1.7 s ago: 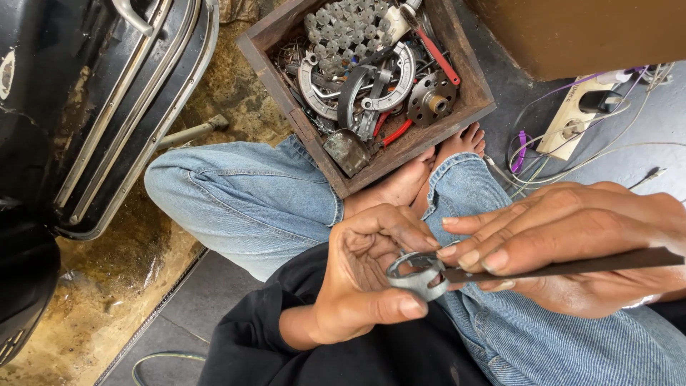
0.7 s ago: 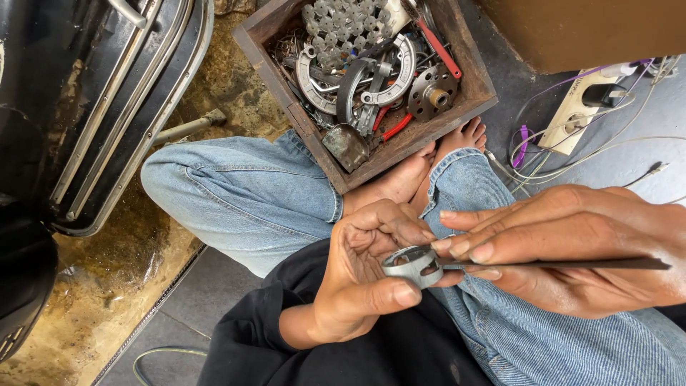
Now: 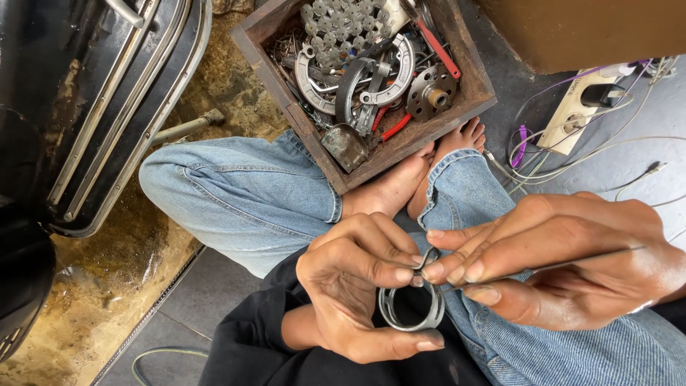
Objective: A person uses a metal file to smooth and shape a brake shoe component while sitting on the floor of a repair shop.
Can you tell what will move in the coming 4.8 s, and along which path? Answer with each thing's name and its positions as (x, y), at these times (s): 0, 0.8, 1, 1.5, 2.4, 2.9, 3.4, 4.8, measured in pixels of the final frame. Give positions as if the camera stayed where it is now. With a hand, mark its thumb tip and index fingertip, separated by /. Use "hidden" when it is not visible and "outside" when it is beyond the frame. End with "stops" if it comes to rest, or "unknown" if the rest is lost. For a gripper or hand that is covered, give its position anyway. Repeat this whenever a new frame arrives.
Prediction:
silver metal ring clamp: (412, 300) (407, 297) (405, 295) (325, 282) (402, 266) (396, 271) (397, 266) (404, 257)
flat metal file: (547, 267) (507, 239) (502, 230) (429, 233) (538, 240) (520, 240) (514, 220) (521, 224)
left hand: (426, 336)/(399, 279) (429, 332)/(385, 292) (432, 327)/(387, 291) (358, 307)/(290, 287) (428, 290)/(376, 269) (420, 302)/(375, 276) (419, 293)/(377, 281) (426, 282)/(385, 271)
right hand: (481, 293)/(483, 268) (464, 274)/(464, 249) (463, 269)/(464, 245) (408, 264)/(411, 252) (475, 263)/(484, 236) (460, 260)/(477, 235) (456, 243)/(476, 212) (465, 245)/(487, 217)

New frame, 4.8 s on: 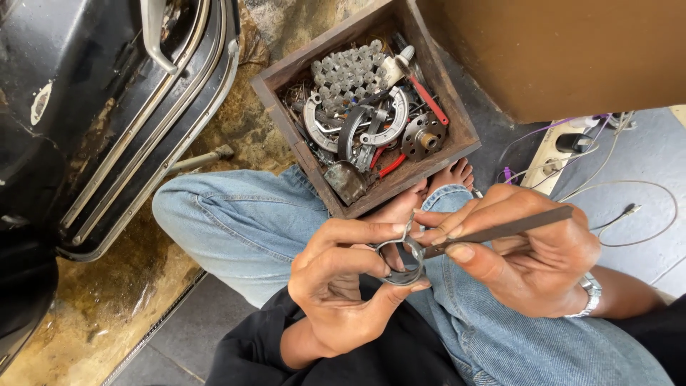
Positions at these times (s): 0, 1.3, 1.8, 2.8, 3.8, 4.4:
silver metal ring clamp: (400, 261) (366, 258) (367, 258) (368, 260) (372, 258) (372, 255)
flat metal file: (496, 232) (454, 247) (454, 246) (452, 247) (456, 247) (461, 246)
left hand: (419, 283)/(384, 272) (380, 278)/(352, 268) (382, 278)/(352, 270) (388, 280)/(356, 272) (393, 281)/(362, 270) (388, 280)/(361, 265)
right hand: (452, 251)/(468, 226) (422, 263)/(432, 252) (421, 263)/(432, 250) (422, 265)/(430, 252) (424, 266)/(432, 254) (429, 263)/(441, 251)

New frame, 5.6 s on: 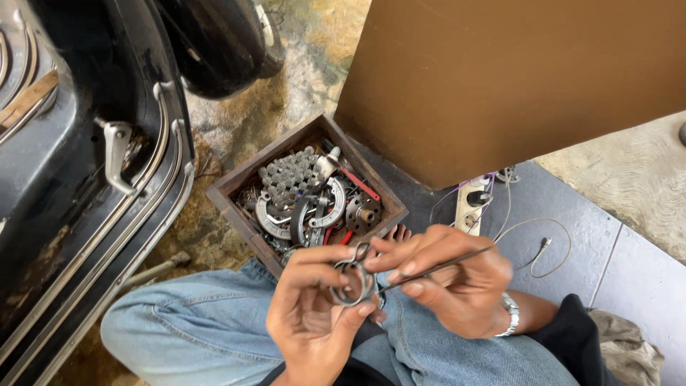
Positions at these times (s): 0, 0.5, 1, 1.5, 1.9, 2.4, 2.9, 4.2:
silver metal ring clamp: (352, 281) (370, 288) (374, 291) (369, 290) (370, 287) stops
flat metal file: (437, 267) (457, 262) (462, 267) (460, 274) (460, 275) (457, 273) (458, 277) (435, 258)
left hand: (369, 301)/(339, 284) (391, 315)/(357, 300) (394, 316)/(361, 303) (391, 309)/(358, 305) (388, 305)/(362, 302) (388, 298)/(357, 294) (389, 301)/(358, 296) (386, 299)/(354, 304)
right hand: (404, 287)/(411, 269) (422, 271)/(435, 258) (426, 283)/(436, 263) (426, 290)/(435, 269) (426, 291)/(433, 269) (420, 289)/(432, 267) (422, 294)/(431, 270) (409, 274)/(420, 262)

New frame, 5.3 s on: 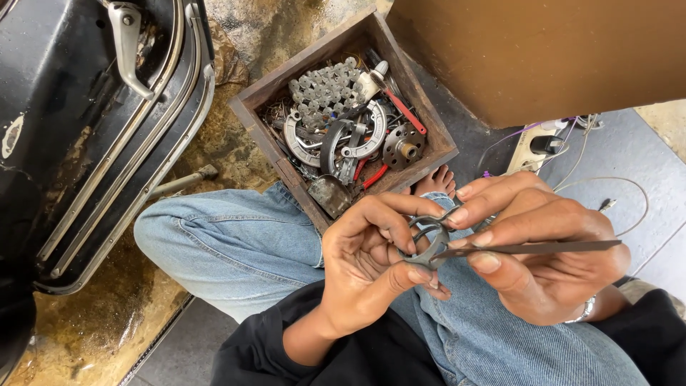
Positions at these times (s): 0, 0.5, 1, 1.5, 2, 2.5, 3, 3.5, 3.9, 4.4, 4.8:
silver metal ring clamp: (424, 240) (426, 245) (420, 246) (422, 251) (425, 260) (428, 261) (417, 251) (420, 246) (419, 255) (421, 263) (422, 268)
flat metal file: (527, 249) (529, 264) (531, 273) (531, 283) (534, 279) (524, 258) (516, 246) (513, 270) (518, 274) (512, 259) (533, 299)
left hand: (426, 271)/(401, 242) (428, 274)/(401, 244) (413, 254)/(415, 248) (409, 257)/(422, 256) (420, 267)/(434, 255) (416, 262)/(432, 255) (409, 249)/(414, 255) (417, 247)/(425, 246) (421, 254)/(424, 256) (416, 266)/(423, 257) (425, 280)/(427, 262)
right hand: (471, 258)/(492, 240) (469, 266)/(494, 252) (479, 268)/(501, 254) (471, 289)/(493, 260) (480, 287)/(490, 258) (473, 263)/(483, 253) (464, 254)/(480, 233) (453, 264)/(474, 245) (455, 270)/(471, 252) (459, 271)/(472, 252) (477, 305)/(491, 282)

